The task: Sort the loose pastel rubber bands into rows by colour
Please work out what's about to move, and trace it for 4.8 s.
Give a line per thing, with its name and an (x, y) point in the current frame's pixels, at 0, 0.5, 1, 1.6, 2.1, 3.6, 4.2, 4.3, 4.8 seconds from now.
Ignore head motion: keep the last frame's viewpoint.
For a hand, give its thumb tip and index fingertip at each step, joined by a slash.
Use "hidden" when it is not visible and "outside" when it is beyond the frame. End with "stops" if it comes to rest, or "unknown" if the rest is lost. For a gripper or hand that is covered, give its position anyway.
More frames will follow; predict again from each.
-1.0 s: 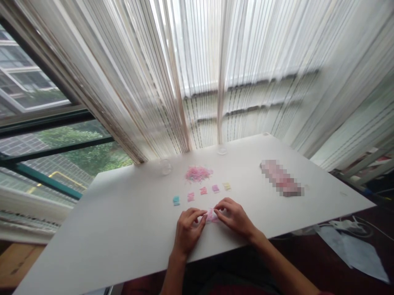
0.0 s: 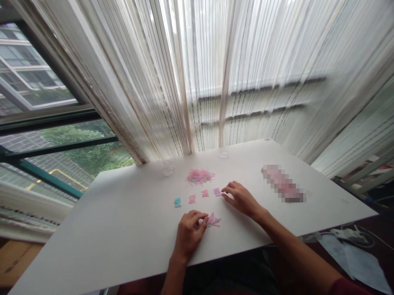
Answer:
right hand: (224, 194)/(221, 195) (222, 221)/(217, 220) stops

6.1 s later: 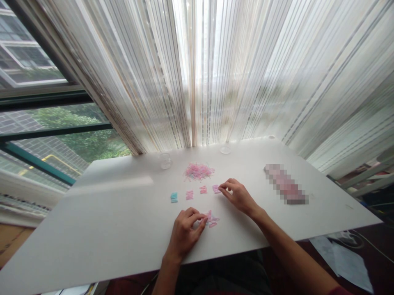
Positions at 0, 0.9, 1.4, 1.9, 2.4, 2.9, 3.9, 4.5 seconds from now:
purple rubber band: (217, 189) (215, 203) (214, 203) (220, 188) (219, 189) hidden hidden hidden
left hand: (205, 218)/(207, 219) (212, 210)/(213, 207) (208, 210)/(212, 205) (207, 210)/(209, 207) (205, 208)/(207, 208) (201, 218)/(204, 213) (206, 223)/(208, 220) (207, 222)/(210, 221)
right hand: (219, 188)/(218, 191) (219, 202)/(217, 204) (218, 203)/(216, 202) (224, 186)/(222, 188) (224, 187)/(220, 188) (223, 214)/(218, 213) (220, 219)/(216, 221) (220, 221)/(215, 221)

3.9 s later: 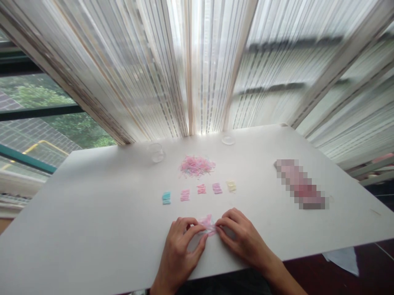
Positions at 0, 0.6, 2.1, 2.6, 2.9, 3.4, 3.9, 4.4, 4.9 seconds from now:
purple rubber band: hidden (212, 230) (221, 197) (218, 191) (218, 192) (218, 192) hidden hidden hidden
right hand: (220, 226)/(215, 229) (220, 230)/(214, 230) (229, 198)/(225, 199) (224, 191)/(221, 192) (225, 189)/(222, 191) (219, 224)/(214, 223) (214, 222)/(210, 224) (214, 228)/(210, 230) (212, 231)/(208, 230)

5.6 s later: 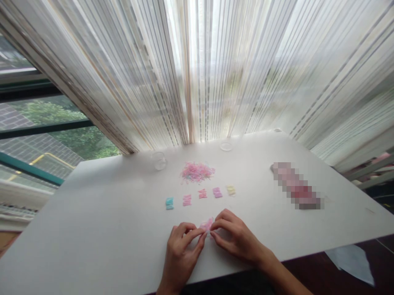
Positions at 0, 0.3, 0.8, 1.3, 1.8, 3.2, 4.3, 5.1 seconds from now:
light blue rubber band: (208, 233) (207, 235) (170, 207) (170, 208) (170, 208) hidden hidden hidden
pink rubber band: hidden hidden hidden hidden hidden (213, 231) (187, 200) hidden
left hand: (201, 235)/(205, 232) (201, 235)/(203, 234) (168, 207)/(166, 206) (165, 205)/(164, 203) (207, 231)/(211, 229) (208, 232)/(210, 232) (183, 200)/(183, 200) (201, 236)/(205, 235)
right hand: (214, 233)/(210, 233) (215, 232)/(211, 232) (216, 229)/(212, 231) (219, 222)/(216, 225) (224, 228)/(220, 228) (219, 229)/(216, 229) (222, 224)/(218, 227) (221, 234)/(219, 235)

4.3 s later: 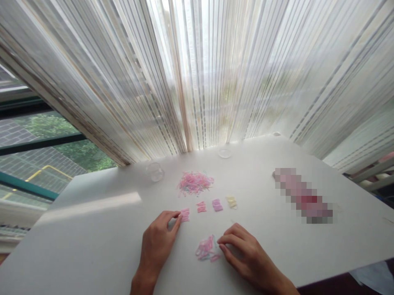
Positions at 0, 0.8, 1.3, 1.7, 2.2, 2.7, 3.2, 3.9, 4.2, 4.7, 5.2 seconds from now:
purple rubber band: hidden hidden hidden hidden hidden (212, 253) (208, 252) (186, 227) (199, 227) (220, 215) (219, 219)
left hand: (180, 216)/(180, 215) (200, 259)/(204, 258) (206, 257)/(209, 251) (206, 256)/(210, 254) (206, 256)/(209, 254) (205, 256)/(209, 254) (200, 253)/(204, 251) (180, 233)/(182, 231) (193, 230)/(196, 228) (214, 217)/(218, 216) (200, 230)/(202, 229)
right hand: (223, 245)/(218, 248) (223, 256)/(220, 257) (223, 254)/(220, 257) (222, 252)/(219, 256) (221, 249)/(218, 254) (221, 250)/(218, 253) (222, 249)/(217, 250) (222, 248)/(217, 250) (224, 244)/(219, 247) (231, 228)/(228, 232) (224, 227)/(218, 221)

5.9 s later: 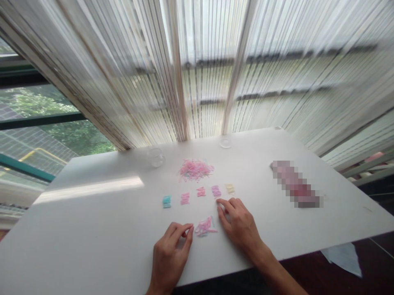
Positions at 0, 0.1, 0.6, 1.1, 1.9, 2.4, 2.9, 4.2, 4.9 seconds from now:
coral pink rubber band: hidden hidden hidden (211, 230) (200, 200) (198, 199) (185, 203) (202, 198) (201, 197)
left hand: (191, 230)/(194, 227) (192, 231)/(194, 226) (199, 238)/(201, 233) (204, 234)/(206, 232) (195, 202)/(197, 201) (194, 201)/(195, 201) (181, 203)/(182, 203) (197, 200)/(198, 201) (196, 198)/(197, 197)
right hand: (221, 206)/(216, 201) (221, 206)/(216, 200) (221, 215)/(215, 215) (218, 229)/(216, 233) (222, 223)/(218, 224) stops

